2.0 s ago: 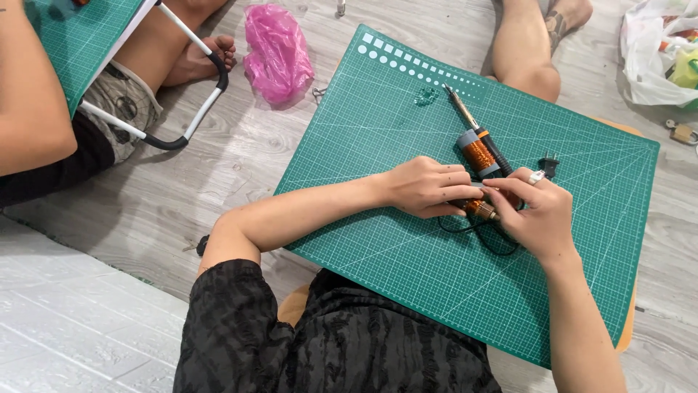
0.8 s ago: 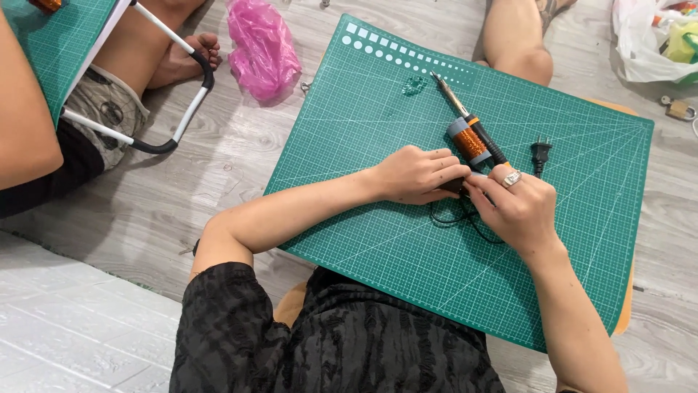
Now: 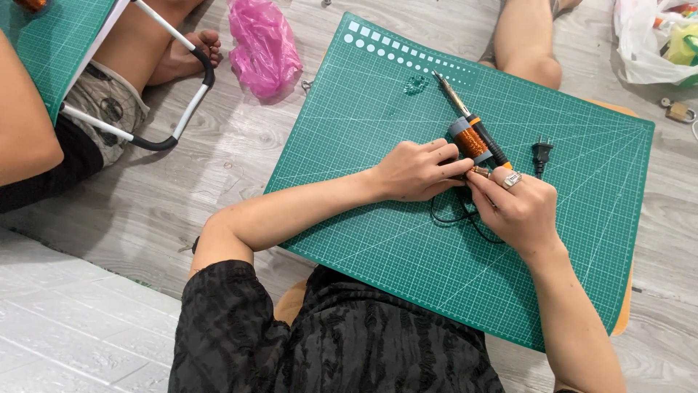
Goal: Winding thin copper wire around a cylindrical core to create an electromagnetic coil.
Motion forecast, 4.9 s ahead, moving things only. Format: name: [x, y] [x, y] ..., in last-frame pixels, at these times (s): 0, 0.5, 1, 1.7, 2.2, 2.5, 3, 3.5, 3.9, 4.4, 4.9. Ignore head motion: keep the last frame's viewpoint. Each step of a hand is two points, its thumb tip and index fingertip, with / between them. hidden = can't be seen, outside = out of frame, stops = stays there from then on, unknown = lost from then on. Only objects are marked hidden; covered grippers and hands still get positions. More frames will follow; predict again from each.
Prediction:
brown handle wound with copper wire: [469, 171] [459, 154] [462, 166] [462, 187] [462, 163] [460, 162] [460, 182] [461, 193] [463, 169] [460, 154] [461, 188]
narrow gray plastic tube: hidden [474, 169] [475, 181] [495, 170] [499, 173] [493, 173] [481, 170] [485, 168] [495, 175] [479, 174] [473, 173]
left hand: [461, 177]/[477, 159] [458, 163]/[465, 140] [461, 176]/[474, 154] [457, 195]/[468, 168] [460, 174]/[451, 151] [460, 174]/[453, 151] [461, 194]/[459, 172] [456, 198]/[458, 176] [457, 178]/[453, 158] [461, 165]/[451, 147] [459, 199]/[458, 175]
right hand: [476, 174]/[476, 178] [477, 177]/[468, 175] [489, 170]/[475, 177] [480, 172]/[482, 173] [476, 175]/[477, 176] [478, 179]/[473, 180] [483, 188]/[469, 181] [480, 177]/[479, 182] [471, 179]/[471, 178] [470, 182]/[465, 182] [475, 179]/[472, 177]

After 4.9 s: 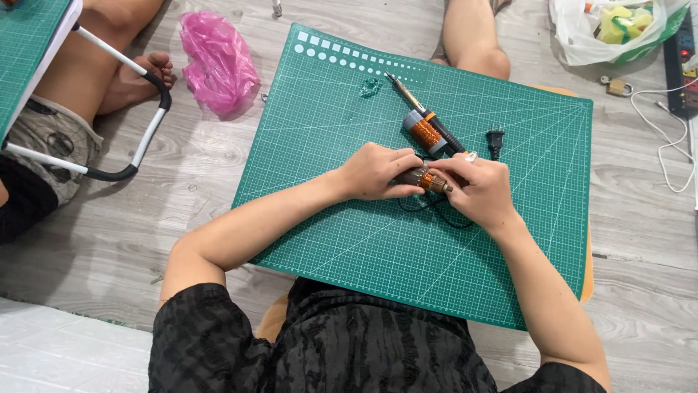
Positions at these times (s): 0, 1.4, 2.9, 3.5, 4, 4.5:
brown handle wound with copper wire: [423, 179] [419, 150] [418, 149] [418, 172] [417, 174] [420, 153]
left hand: [423, 189]/[419, 166] [422, 161]/[411, 141] [419, 161]/[410, 140] [418, 181]/[412, 163] [422, 182]/[417, 162] [420, 162]/[411, 145]

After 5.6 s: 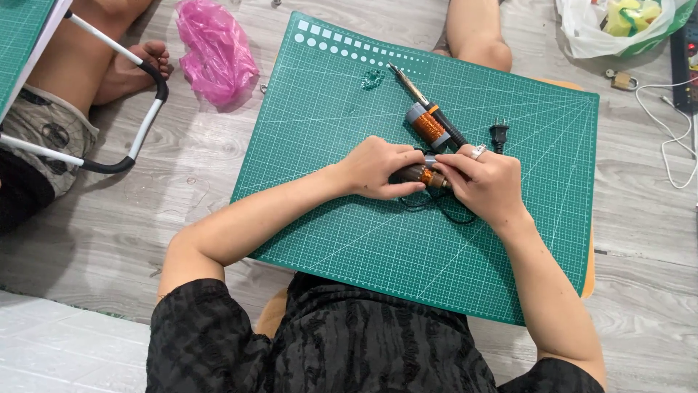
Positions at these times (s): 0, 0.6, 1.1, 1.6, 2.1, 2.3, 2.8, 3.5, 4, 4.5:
brown handle wound with copper wire: [423, 175] [426, 158] [420, 144] [423, 185] [421, 165] [422, 157] [420, 145] [426, 182] [424, 157] [420, 147]
left hand: [423, 184]/[422, 165] [424, 169]/[422, 147] [425, 154]/[419, 140] [423, 194]/[420, 174] [421, 175]/[420, 154] [422, 169]/[418, 149] [422, 155]/[418, 144] [423, 188]/[422, 168] [423, 168]/[420, 148] [424, 159]/[419, 138]
right hand: [441, 157]/[441, 159] [434, 165]/[438, 168] [443, 163]/[431, 163] [437, 165]/[440, 167] [435, 165]/[437, 168] [435, 163]/[433, 165] [442, 163]/[433, 168] [438, 167]/[442, 170] [436, 171]/[435, 173] [437, 168]/[434, 171]

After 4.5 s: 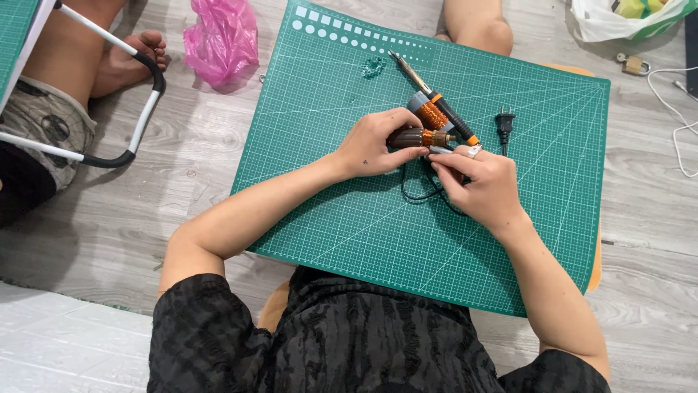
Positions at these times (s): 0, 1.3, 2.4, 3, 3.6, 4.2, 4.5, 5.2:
brown handle wound with copper wire: [422, 138] [424, 181] [423, 153] [424, 140] [424, 173] [428, 159] [420, 133] [426, 174]
left hand: [425, 150]/[421, 129] [423, 189]/[426, 165] [425, 165]/[423, 141] [425, 153]/[423, 132] [425, 185]/[422, 161] [426, 167]/[425, 146] [419, 144]/[415, 128] [421, 183]/[421, 160]

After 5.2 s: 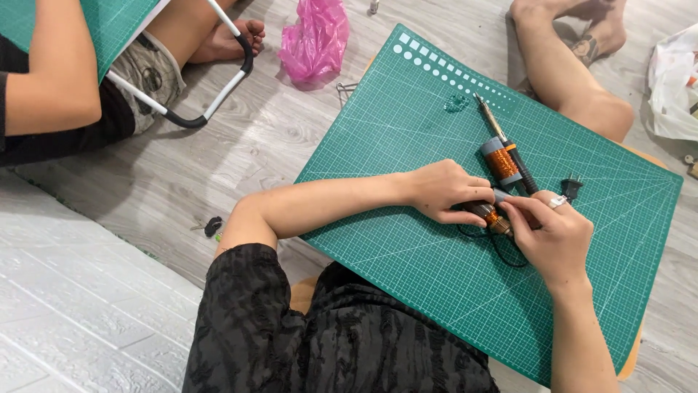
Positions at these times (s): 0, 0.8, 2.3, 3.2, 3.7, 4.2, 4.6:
brown handle wound with copper wire: [489, 215] [495, 186] [501, 183] [493, 217] [493, 199] [497, 183] [494, 209]
left hand: [483, 222]/[486, 200] [490, 196]/[489, 172] [495, 194]/[494, 172] [490, 228]/[496, 205] [492, 209]/[493, 186] [495, 191]/[495, 174] [491, 220]/[499, 197]

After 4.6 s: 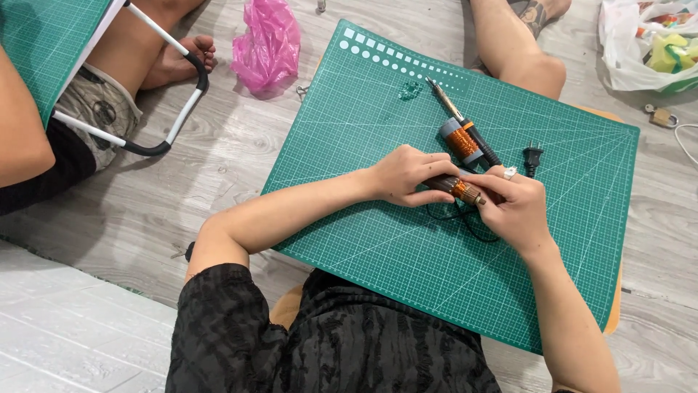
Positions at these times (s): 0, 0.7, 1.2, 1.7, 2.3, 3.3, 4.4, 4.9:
brown handle wound with copper wire: [456, 188] [453, 175] [454, 161] [454, 162] [457, 189] [457, 167] [452, 162] [453, 188]
left hand: [454, 199]/[458, 175] [455, 186]/[452, 162] [454, 171]/[452, 152] [454, 170]/[453, 154] [455, 199]/[459, 176] [455, 177]/[454, 154] [454, 167]/[450, 158] [452, 202]/[458, 178]

